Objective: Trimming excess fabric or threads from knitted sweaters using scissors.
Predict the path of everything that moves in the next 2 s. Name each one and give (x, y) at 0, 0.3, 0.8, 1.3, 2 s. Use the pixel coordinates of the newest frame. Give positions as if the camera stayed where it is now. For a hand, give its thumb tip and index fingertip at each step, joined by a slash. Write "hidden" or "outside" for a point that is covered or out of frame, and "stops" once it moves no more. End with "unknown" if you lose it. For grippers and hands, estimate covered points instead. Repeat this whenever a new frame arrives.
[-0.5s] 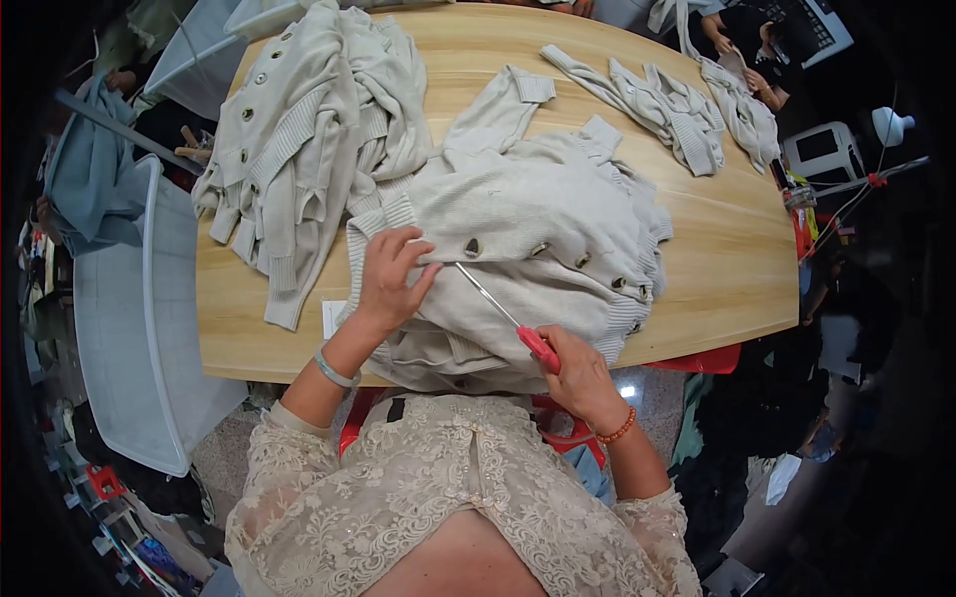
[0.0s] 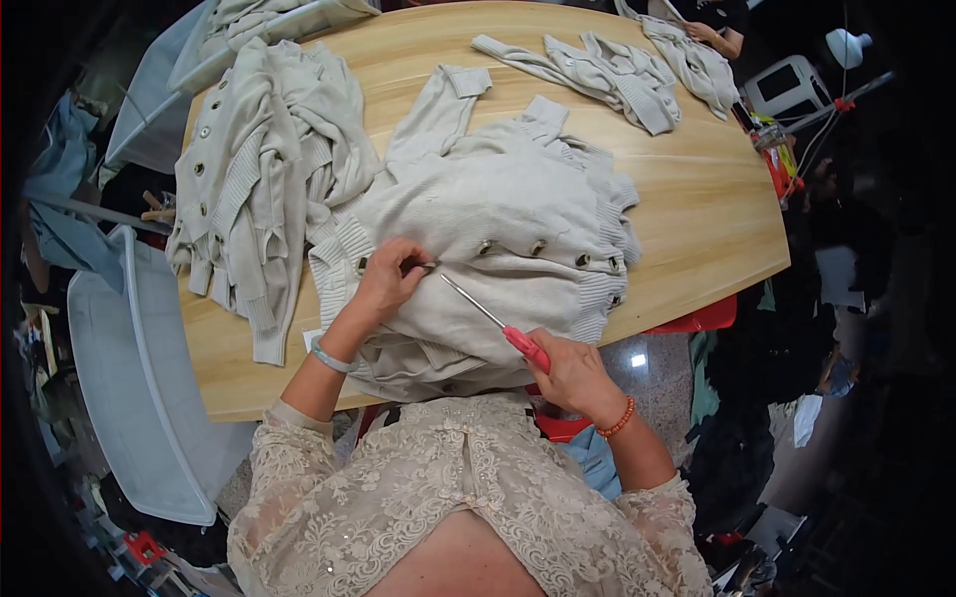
red-handled scissors: (503, 328) (560, 317) (563, 315) (544, 310) (596, 317)
light gray buttoned knit sweater: (475, 243) (478, 239) (477, 244) (482, 246) (510, 244)
left hand: (426, 271)/(424, 260) (488, 263)/(484, 245) (466, 262)/(469, 254) (461, 271)/(466, 263) (509, 270)/(508, 262)
right hand: (535, 361)/(537, 343) (576, 350)/(575, 329) (589, 347)/(593, 332) (580, 337)/(581, 319) (625, 342)/(623, 325)

